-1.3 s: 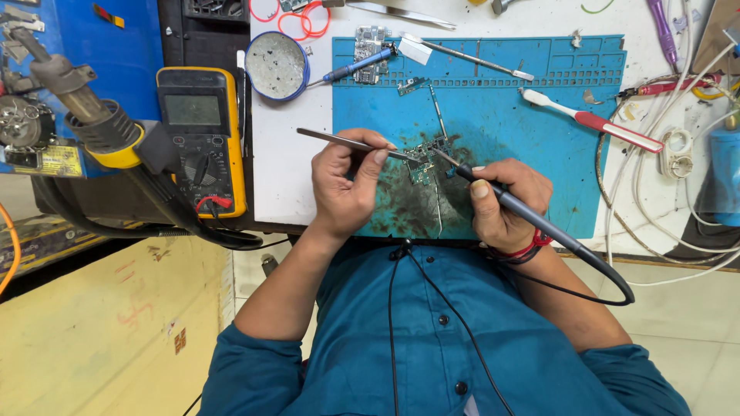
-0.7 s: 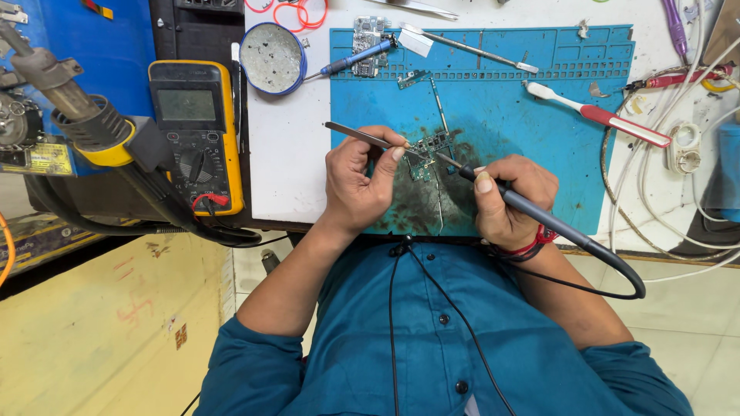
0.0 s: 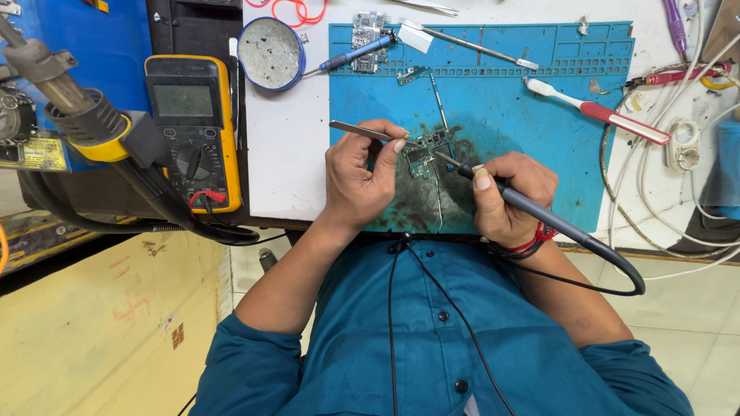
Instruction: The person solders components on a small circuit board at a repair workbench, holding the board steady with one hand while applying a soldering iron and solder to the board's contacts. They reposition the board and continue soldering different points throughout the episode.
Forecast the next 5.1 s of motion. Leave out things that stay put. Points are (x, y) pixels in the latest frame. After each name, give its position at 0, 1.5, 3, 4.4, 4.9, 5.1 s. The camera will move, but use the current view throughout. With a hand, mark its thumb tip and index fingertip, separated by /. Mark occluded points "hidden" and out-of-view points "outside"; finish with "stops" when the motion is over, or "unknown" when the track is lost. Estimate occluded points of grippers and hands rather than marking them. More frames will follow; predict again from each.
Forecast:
grey soldering iron: (526, 205) (517, 202) (511, 213) (511, 213) (525, 201) (522, 198)
right hand: (479, 169)/(486, 176) (474, 168)/(488, 162) (459, 179)/(468, 179) (459, 176)/(468, 178) (480, 171)/(485, 169) (475, 162)/(480, 167)

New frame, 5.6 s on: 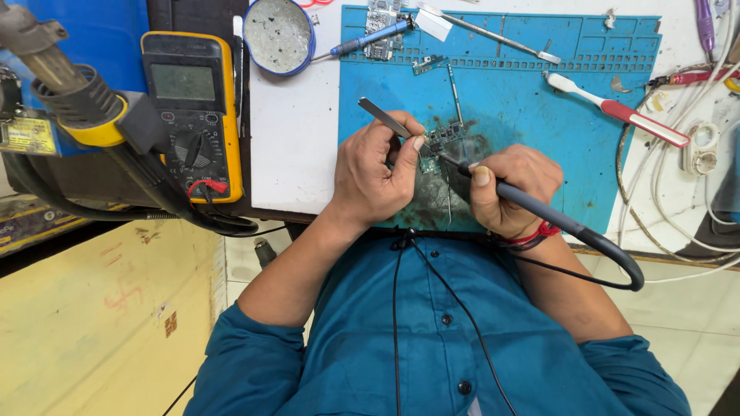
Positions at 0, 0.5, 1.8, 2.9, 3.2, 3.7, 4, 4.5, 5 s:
right hand: (478, 160)/(484, 169) (478, 162)/(484, 169) (478, 162)/(483, 170) (479, 174)/(487, 174) stops

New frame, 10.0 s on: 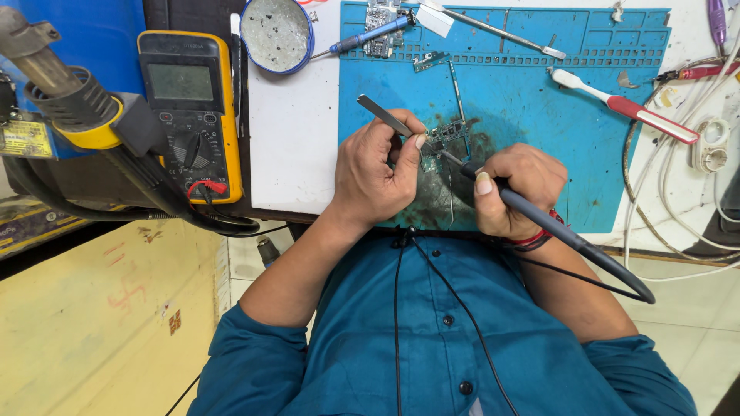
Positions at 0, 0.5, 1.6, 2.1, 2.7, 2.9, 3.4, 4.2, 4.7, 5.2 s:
right hand: (481, 171)/(491, 174) (480, 171)/(490, 174) (481, 170)/(491, 173) (480, 171)/(490, 172) (482, 162)/(501, 151) (485, 165)/(492, 165) stops

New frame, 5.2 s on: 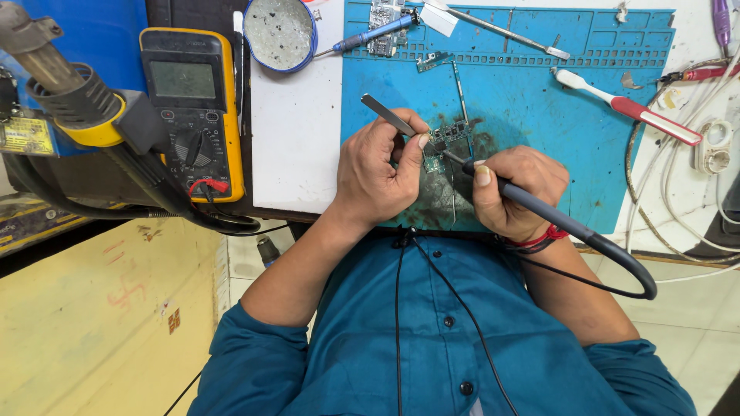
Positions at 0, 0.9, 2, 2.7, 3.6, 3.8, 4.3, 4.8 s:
right hand: (480, 162)/(491, 168) (482, 162)/(492, 168) (481, 162)/(492, 169) (481, 162)/(491, 169) (481, 164)/(491, 170) (482, 162)/(492, 169) (489, 161)/(497, 160) (494, 170)/(503, 169)

